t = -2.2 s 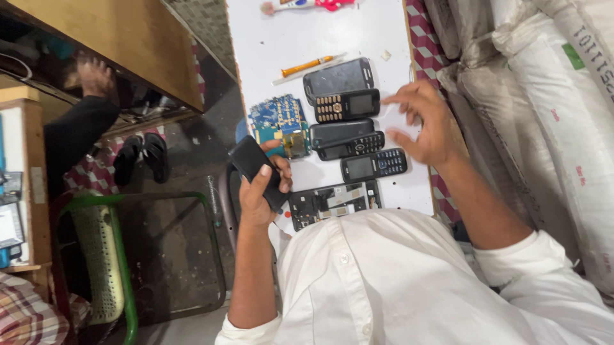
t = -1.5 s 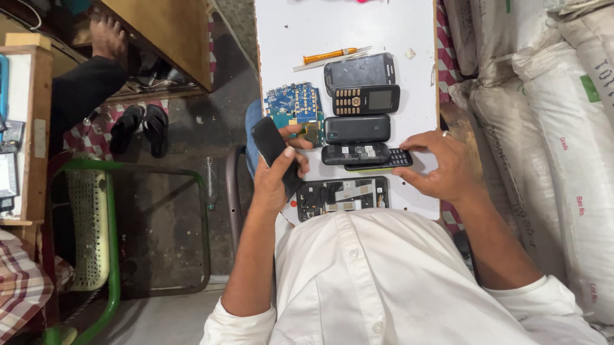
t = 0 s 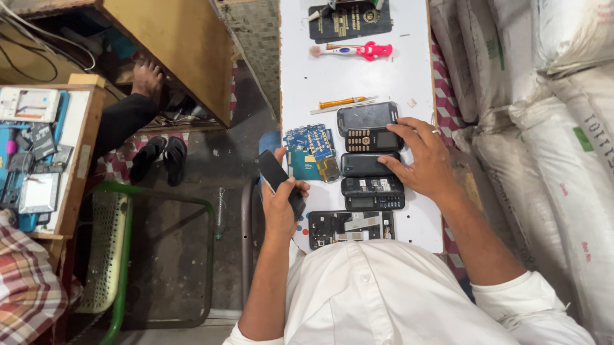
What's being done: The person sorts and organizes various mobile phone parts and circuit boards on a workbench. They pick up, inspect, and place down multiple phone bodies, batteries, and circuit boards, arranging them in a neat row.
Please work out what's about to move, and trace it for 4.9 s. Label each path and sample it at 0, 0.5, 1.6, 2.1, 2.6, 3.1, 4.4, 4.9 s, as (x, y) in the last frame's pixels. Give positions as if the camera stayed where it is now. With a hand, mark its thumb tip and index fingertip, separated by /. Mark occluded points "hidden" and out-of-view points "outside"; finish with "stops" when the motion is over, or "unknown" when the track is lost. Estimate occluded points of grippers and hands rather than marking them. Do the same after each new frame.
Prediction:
black phone with removable back cover: (281, 183) (273, 189) (332, 190) (340, 189) (336, 186) (346, 193) (412, 127) (404, 48)
left hand: (292, 179)/(284, 151) (269, 178)/(277, 154) (319, 177)/(331, 150) (325, 175)/(333, 149) (348, 191)/(330, 150) (339, 214)/(326, 152) (311, 177)/(291, 153) (316, 172)/(287, 139)
right hand: (380, 158)/(392, 126) (382, 155)/(396, 123) (344, 230)/(343, 150) (348, 229)/(349, 142) (337, 238)/(333, 156) (356, 191)/(348, 174) (440, 133)/(426, 126) (437, 33)/(438, 9)

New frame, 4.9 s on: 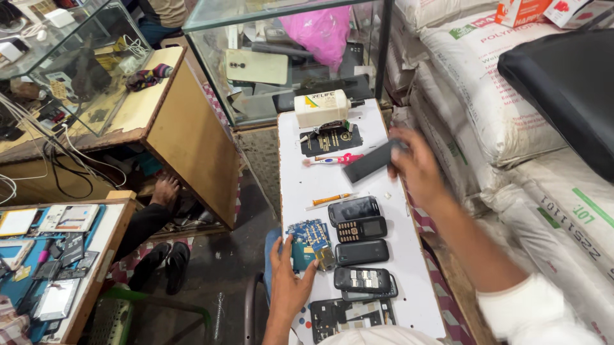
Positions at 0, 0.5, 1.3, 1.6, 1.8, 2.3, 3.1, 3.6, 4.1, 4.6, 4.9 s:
black phone with gold keypad: (362, 229) (362, 229) (362, 232) (360, 233) (364, 235) (363, 241) stops
black feature phone with plain back: (362, 252) (362, 252) (360, 252) (360, 254) (363, 256) (364, 264) stops
left hand: (315, 263)/(289, 234) (318, 263)/(291, 236) (324, 260)/(298, 236) (325, 259)/(301, 235) (321, 259)/(300, 234) (326, 258)/(304, 233) (326, 259)/(303, 233) (327, 258)/(303, 233) (325, 257)/(303, 231) (323, 259)/(303, 234) (320, 259)/(302, 234)
right hand: (395, 151)/(393, 135) outside (382, 248)/(383, 229) (378, 250)/(377, 221) (380, 250)/(380, 223) (380, 250)/(379, 227) (380, 249)/(380, 230) (381, 247)/(382, 229) (388, 240)/(389, 226) (386, 244)/(388, 231) (386, 244)/(387, 232)

